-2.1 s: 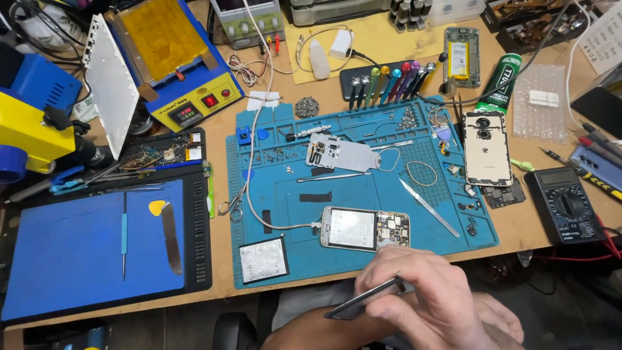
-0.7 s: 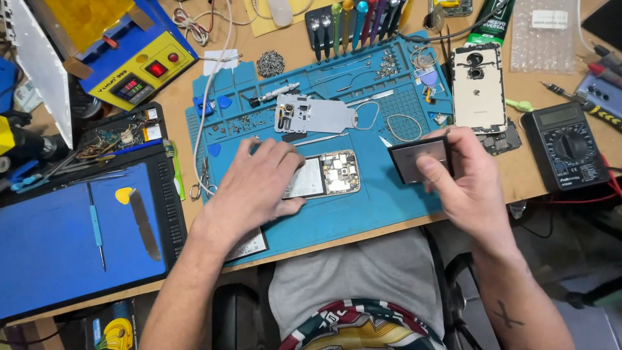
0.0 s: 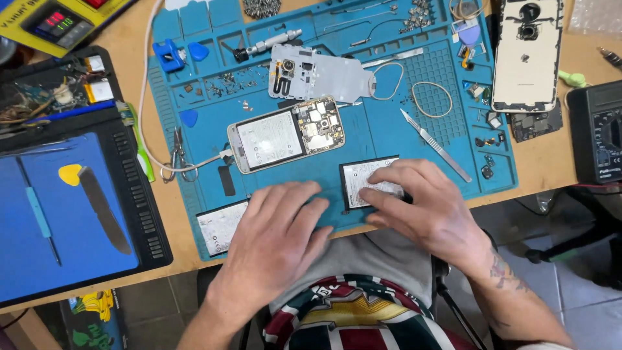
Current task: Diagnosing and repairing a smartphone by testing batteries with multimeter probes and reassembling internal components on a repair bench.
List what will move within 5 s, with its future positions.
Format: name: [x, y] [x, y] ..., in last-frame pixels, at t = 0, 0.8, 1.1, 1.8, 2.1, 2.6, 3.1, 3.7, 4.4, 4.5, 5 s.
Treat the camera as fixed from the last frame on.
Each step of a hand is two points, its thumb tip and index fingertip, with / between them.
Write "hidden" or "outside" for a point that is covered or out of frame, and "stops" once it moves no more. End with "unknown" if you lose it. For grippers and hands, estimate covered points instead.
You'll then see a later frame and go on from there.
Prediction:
red multimeter probe: outside outside outside outside outside outside [575, 150] [355, 291] [279, 249] [280, 243] [284, 239]
black multimeter probe: outside outside outside outside outside outside outside [375, 280] [402, 203] [402, 205] [381, 208]
left hand: [328, 224]/[322, 204] [344, 220]/[345, 211] [361, 235]/[351, 218] [351, 233]/[355, 221] [366, 233]/[366, 223] [372, 234]/[371, 220] [361, 232]/[360, 218] [376, 289]/[375, 269] [309, 222]/[302, 222] [315, 231]/[311, 219] [317, 230]/[314, 218]
right hand: [366, 214]/[363, 190] [363, 204]/[357, 184] [365, 206]/[365, 186] [607, 124]/outside [617, 118]/[618, 121] outside outside [391, 298]/[376, 258] [434, 255]/[404, 199] [433, 260]/[410, 193] [362, 230]/[360, 208]

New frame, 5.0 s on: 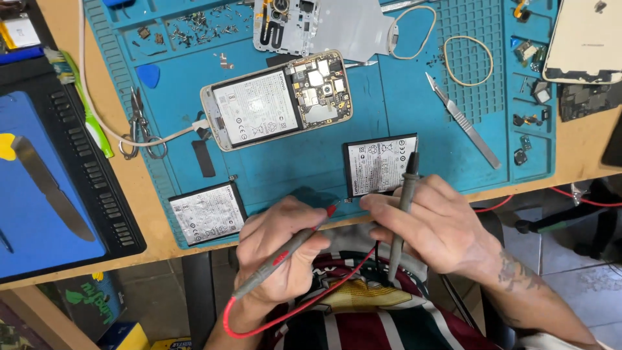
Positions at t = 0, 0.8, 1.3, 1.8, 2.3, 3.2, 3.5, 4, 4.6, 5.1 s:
red multimeter probe: [284, 255] [295, 236] [298, 234] [300, 232] [299, 232] [308, 221] [311, 221] [322, 217] [331, 221] [331, 221]
black multimeter probe: [403, 214] [392, 220] [394, 219] [399, 217] [398, 216] [501, 285] [442, 272] [415, 252] [399, 254] [394, 251]
left hand: [324, 239]/[319, 217] [330, 227]/[329, 210] [330, 227]/[329, 207] [328, 226]/[330, 206] [329, 224]/[329, 208] [347, 214]/[341, 212] [344, 214]/[332, 211] [353, 211]/[326, 210] [361, 217]/[332, 211] [359, 215]/[330, 212]
right hand: [373, 230]/[373, 205] [367, 234]/[369, 210] [366, 231]/[372, 209] [372, 236]/[362, 194] [370, 234]/[364, 196] [478, 291]/[447, 257] [413, 272]/[407, 253] [385, 249]/[393, 237] [370, 246]/[385, 238] [371, 245]/[381, 231]

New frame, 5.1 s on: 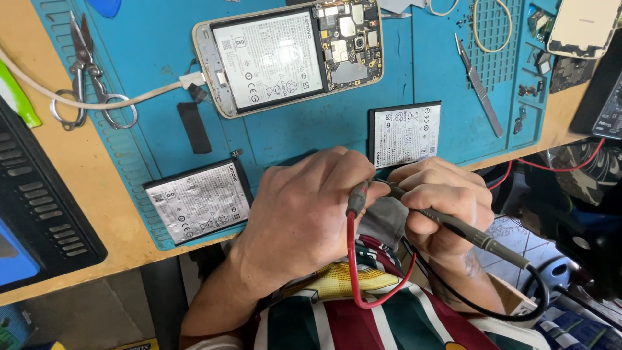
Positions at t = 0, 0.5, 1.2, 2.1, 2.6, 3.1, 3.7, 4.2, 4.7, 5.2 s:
red multimeter probe: [358, 197] [357, 196] [324, 195] [321, 190] [321, 191] [322, 190] [323, 190] [322, 190] [355, 185] [355, 183]
black multimeter probe: [455, 225] [455, 225] [448, 235] [439, 233] [441, 233] [440, 232] [445, 235] [439, 232] [441, 222] [442, 216]
left hand: [388, 188]/[355, 188] [388, 189]/[356, 188] [370, 190]/[356, 180] [371, 188]/[351, 176] [370, 186]/[353, 176] [370, 185]/[352, 178] [369, 187]/[354, 178] [369, 186]/[353, 179] [387, 180]/[370, 185] [388, 178]/[369, 181]
right hand: [421, 220]/[409, 204] [420, 219]/[411, 202] [422, 230]/[405, 202] [414, 227]/[404, 197] [417, 227]/[404, 198] [416, 227]/[403, 198] [418, 228]/[407, 200] [415, 227]/[404, 199] [404, 214]/[398, 193] [407, 209]/[400, 193]

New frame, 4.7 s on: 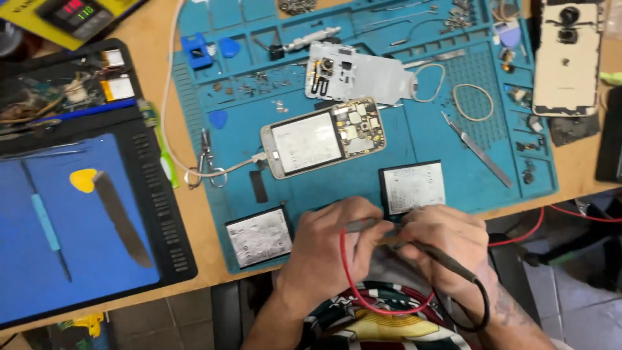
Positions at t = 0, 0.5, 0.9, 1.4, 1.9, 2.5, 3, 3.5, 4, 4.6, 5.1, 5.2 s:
red multimeter probe: [362, 225] [362, 223] [363, 223] [363, 224] [363, 225] [363, 224] [360, 219] [333, 226] [337, 228] [371, 221] [318, 289] [258, 293]
black multimeter probe: [439, 257] [439, 252] [441, 252] [440, 253] [440, 253] [438, 251] [434, 249] [427, 260] [432, 258] [449, 249] [451, 268] [434, 274]
left hand: [386, 220]/[374, 225] [388, 219]/[373, 222] [388, 219]/[374, 221] [389, 219]/[373, 223] [389, 220]/[374, 224] [390, 221]/[375, 226] [388, 220]/[375, 220] [378, 219]/[369, 215] [379, 223]/[371, 217] [393, 223]/[369, 228] [359, 256]/[343, 244] [294, 251]/[289, 238]
right hand: [403, 249]/[403, 234] [405, 244]/[405, 234] [407, 243]/[406, 233] [406, 244]/[406, 233] [407, 244]/[407, 233] [408, 245]/[407, 233] [404, 240]/[404, 233] [405, 245]/[406, 232] [414, 251]/[409, 233] [408, 241]/[410, 226] [420, 271]/[416, 250] [400, 270]/[394, 249]

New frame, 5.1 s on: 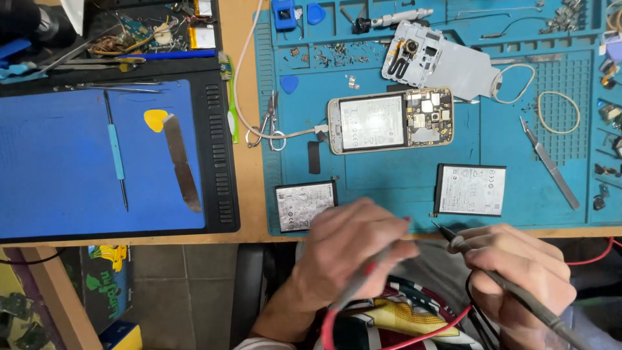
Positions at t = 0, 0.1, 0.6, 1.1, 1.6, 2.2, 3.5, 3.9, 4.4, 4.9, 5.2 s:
phone battery with wrinkled label: [305, 205] [305, 205] [291, 193] [315, 205] [324, 205] hidden [338, 213] stops
red multimeter probe: [364, 272] [311, 261] [324, 226] [307, 237] [319, 238] [347, 235] [324, 189] [322, 192] [324, 191] [330, 187] [329, 185]
black multimeter probe: [505, 282] [484, 285] [419, 260] [408, 259] [375, 243] [365, 237] [402, 252] [400, 241] [400, 240] [423, 197] [421, 191]
left hand: [413, 249]/[397, 235] [354, 230]/[347, 217] [351, 204]/[337, 185] [326, 216]/[312, 198] [340, 218]/[320, 203] [381, 207]/[362, 182] [350, 186]/[344, 181] [353, 185]/[344, 181] [353, 184]/[345, 180] stops
right hand: [473, 278]/[467, 258] [450, 273]/[442, 252] [401, 250]/[395, 228] [385, 249]/[384, 230] [377, 245]/[355, 226] [368, 234]/[353, 213] [383, 250]/[366, 224] [386, 244]/[372, 221] [386, 240]/[372, 219] [402, 198]/[386, 191] [398, 194]/[385, 187]

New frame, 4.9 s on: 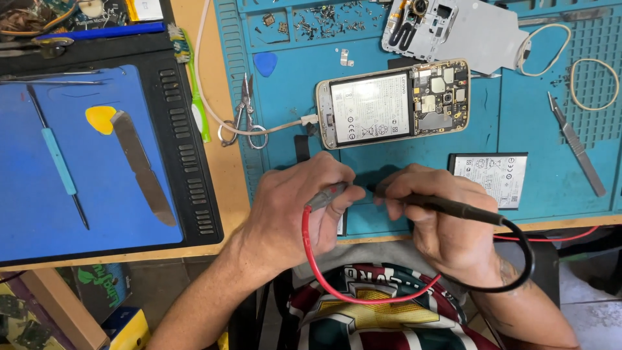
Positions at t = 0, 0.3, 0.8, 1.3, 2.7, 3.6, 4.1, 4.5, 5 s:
opened smartphone: [393, 104] [393, 104] [393, 104] [393, 104] [393, 104] [393, 104] [393, 104] [391, 107] [379, 107]
red multimeter probe: [328, 195] [327, 193] [330, 196] [292, 206] [248, 171] [307, 248] [333, 156] [283, 138] [273, 134]
black multimeter probe: [442, 205] [437, 196] [430, 197] [395, 212] [363, 202] [524, 206] [540, 154] [474, 124] [411, 119]
white charging cable: [216, 119] [216, 119] [216, 119] [216, 119] [216, 119] [216, 119] [216, 119] [295, 120] [294, 120]
left hand: [359, 187]/[346, 184] [357, 186]/[341, 183] [360, 185]/[340, 185] [338, 186]/[341, 188] [279, 177]/[285, 170] [323, 229]/[327, 218] [347, 151]/[353, 135] [293, 131]/[295, 119] [271, 118]/[286, 126]
right hand: [418, 212]/[394, 193] [412, 204]/[392, 186] [405, 203]/[390, 186] [375, 215]/[365, 194] [361, 205]/[355, 191] [511, 211]/[500, 187] [521, 162]/[515, 146] [447, 167]/[456, 139] [384, 141]/[389, 90]

